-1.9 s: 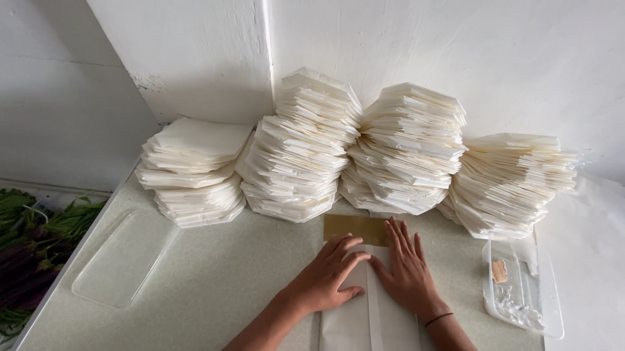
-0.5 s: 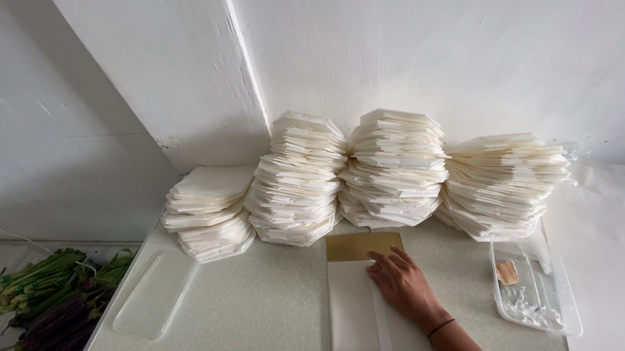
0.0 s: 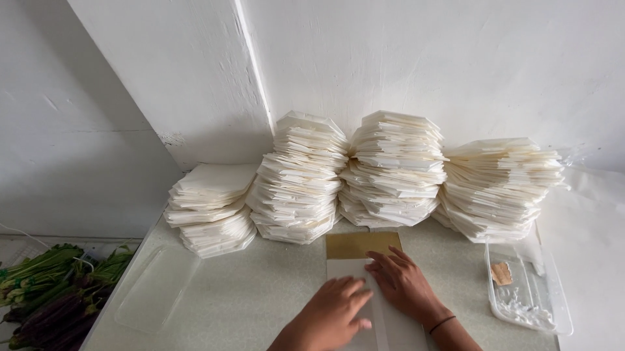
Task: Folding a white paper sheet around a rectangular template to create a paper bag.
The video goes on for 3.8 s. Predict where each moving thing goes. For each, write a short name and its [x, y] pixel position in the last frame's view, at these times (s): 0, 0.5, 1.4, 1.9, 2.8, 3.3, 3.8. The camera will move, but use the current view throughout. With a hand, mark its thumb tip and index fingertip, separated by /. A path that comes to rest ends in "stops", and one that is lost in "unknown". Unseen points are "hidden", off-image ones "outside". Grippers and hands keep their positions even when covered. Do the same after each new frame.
white paper sheet: [376, 307] [378, 304] [375, 314] [377, 315] [382, 315] [389, 316] [393, 311]
left hand: [369, 328]/[366, 302] [374, 306]/[373, 283] [369, 299]/[372, 283] [369, 299]/[369, 275] [368, 299]/[369, 278] [375, 297]/[377, 281] [381, 289]/[384, 288]
right hand: [374, 270]/[368, 255] [385, 274]/[380, 258] [513, 254]/[529, 248] [393, 280]/[395, 249] [463, 242]/[456, 232] [512, 307]/[540, 276] [510, 321]/[533, 310]

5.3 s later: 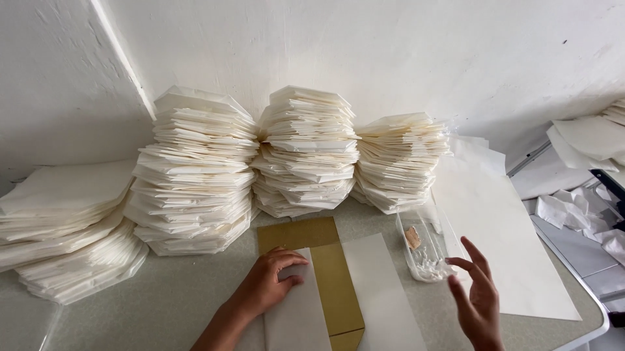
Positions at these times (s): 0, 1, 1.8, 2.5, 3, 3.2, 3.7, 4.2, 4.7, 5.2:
white paper sheet: [322, 304] [316, 291] stops
left hand: [303, 281]/[308, 262] [304, 281]/[300, 237] stops
right hand: [449, 278]/[443, 264] [319, 263]/[305, 247] [319, 265]/[305, 246] [321, 262]/[306, 255] [322, 263]/[305, 259] [324, 259]/[307, 250] [327, 259]/[307, 255] [325, 259]/[306, 256] [326, 268]/[311, 271] [328, 281]/[315, 286]

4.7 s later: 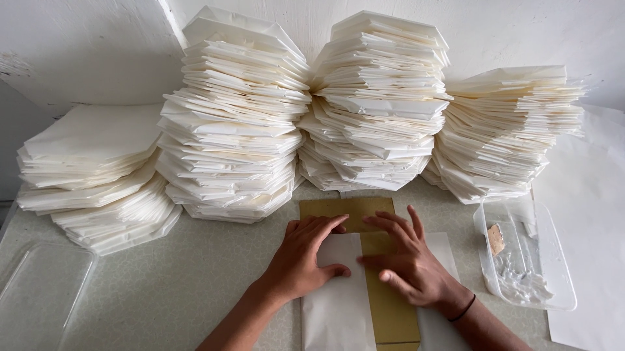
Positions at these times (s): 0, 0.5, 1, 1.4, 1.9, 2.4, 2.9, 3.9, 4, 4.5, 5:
left hand: [348, 276]/[348, 220] [348, 276]/[347, 219] [350, 276]/[347, 219] [345, 263]/[348, 222] [337, 254]/[348, 223] stops
right hand: [382, 278]/[358, 269] [383, 298]/[362, 288] [383, 312]/[363, 305] [376, 292]/[356, 284] [382, 316]/[362, 305] [381, 329]/[360, 318] [383, 325]/[362, 310] [381, 308]/[359, 298] [380, 321]/[361, 312] [381, 270]/[366, 242] [372, 268]/[351, 254]

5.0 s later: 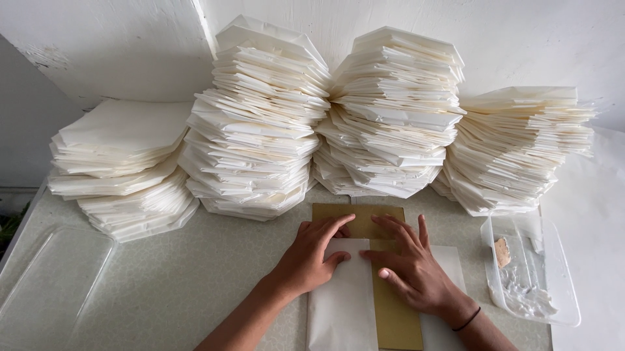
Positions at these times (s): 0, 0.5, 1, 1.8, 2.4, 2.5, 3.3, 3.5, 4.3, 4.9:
right hand: [380, 270]/[359, 256] [385, 281]/[364, 277] [389, 308]/[365, 299] [525, 273]/[538, 269] [491, 287]/[536, 311] [492, 285]/[529, 317] [493, 283]/[511, 308] [492, 286]/[517, 297] [410, 331]/[382, 314] [382, 348]/[371, 317]

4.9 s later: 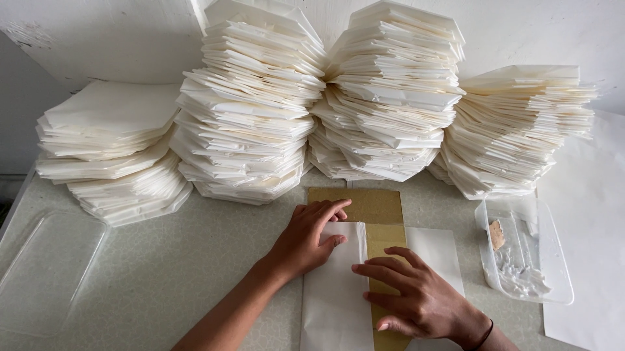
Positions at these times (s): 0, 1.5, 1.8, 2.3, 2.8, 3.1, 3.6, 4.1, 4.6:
right hand: [376, 328]/[366, 299] [384, 320]/[361, 306] [377, 328]/[361, 313] [379, 337]/[363, 322] outside/[364, 337] [374, 331]/[360, 307] [377, 338]/[363, 320] [382, 335]/[360, 314] [376, 305]/[359, 292]

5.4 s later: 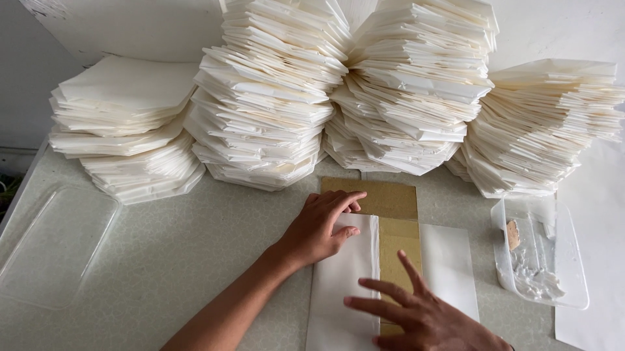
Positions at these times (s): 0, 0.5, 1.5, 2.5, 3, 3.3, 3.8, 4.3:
right hand: [373, 345]/[358, 318] [375, 350]/[376, 345] [520, 291]/[532, 268] [520, 302]/[536, 279] outside/[378, 336] outside/[383, 326] outside/[373, 337] outside/[378, 333]

